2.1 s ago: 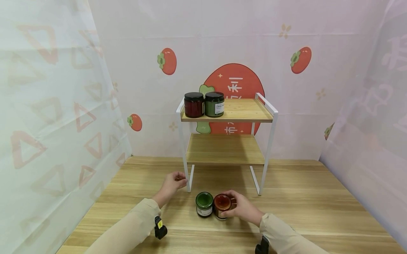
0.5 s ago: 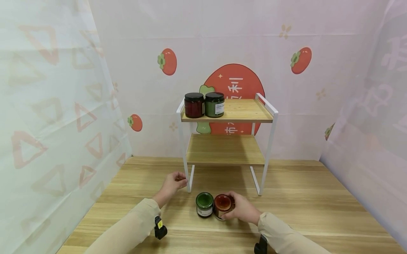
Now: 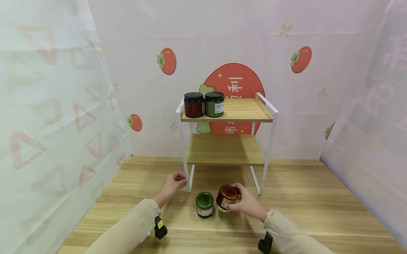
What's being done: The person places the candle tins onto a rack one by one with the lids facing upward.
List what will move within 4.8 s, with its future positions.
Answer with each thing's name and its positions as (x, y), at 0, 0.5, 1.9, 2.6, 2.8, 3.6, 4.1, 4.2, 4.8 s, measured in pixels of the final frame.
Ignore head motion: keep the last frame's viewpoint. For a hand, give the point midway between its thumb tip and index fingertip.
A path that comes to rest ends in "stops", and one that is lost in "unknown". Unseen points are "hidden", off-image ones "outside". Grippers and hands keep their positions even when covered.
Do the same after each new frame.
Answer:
amber candle jar with silver lid: (227, 198) (229, 193) (230, 192) (231, 192) (230, 194) (230, 192) (232, 190) (232, 188) (233, 185)
right hand: (227, 200) (229, 194) (230, 190) (230, 190) (230, 190) (230, 191) (232, 188) (232, 187) (234, 184)

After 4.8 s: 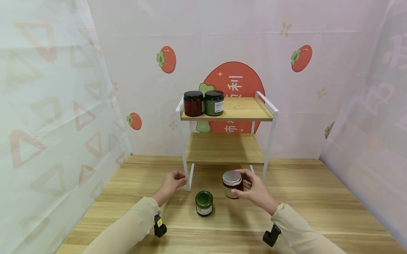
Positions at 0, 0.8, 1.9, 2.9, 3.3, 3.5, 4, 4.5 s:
amber candle jar with silver lid: (233, 184) (239, 151) (242, 102) (238, 98) (236, 100) (235, 101) stops
right hand: (233, 183) (241, 149) (244, 98) (240, 93) (238, 95) (238, 96) unknown

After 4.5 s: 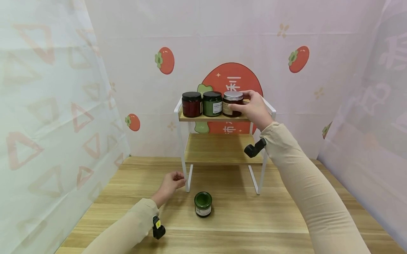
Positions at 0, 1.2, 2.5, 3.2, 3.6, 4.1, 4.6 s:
right hand: (235, 99) (236, 95) (239, 119) (232, 140) (223, 157) (209, 183) (203, 193)

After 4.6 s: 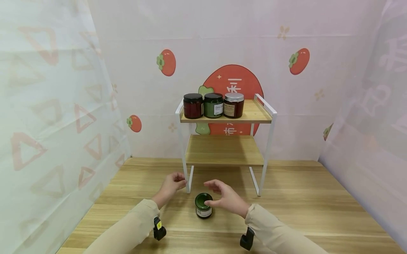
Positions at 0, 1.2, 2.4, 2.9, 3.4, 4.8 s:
dark green candle jar with black lid: (203, 205) (203, 205) (204, 205) (204, 205) (207, 205) (223, 190)
right hand: (204, 194) (203, 203) (204, 208) (203, 208) (207, 208) (223, 187)

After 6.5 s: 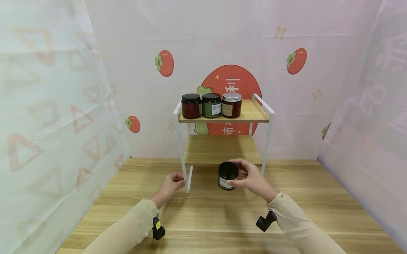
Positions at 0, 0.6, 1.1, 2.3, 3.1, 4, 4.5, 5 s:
dark green candle jar with black lid: (228, 176) (233, 163) (241, 148) (256, 98) (253, 100) (252, 104) stops
right hand: (228, 173) (233, 159) (241, 144) (257, 92) (254, 94) (252, 98) stops

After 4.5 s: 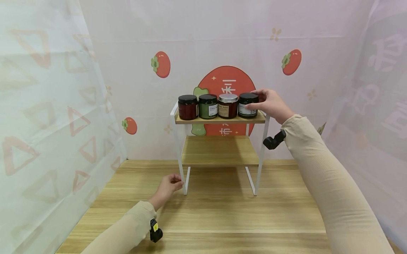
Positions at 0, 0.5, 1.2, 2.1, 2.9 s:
right hand: (248, 100) (248, 101) (252, 95) (270, 103) (265, 144)

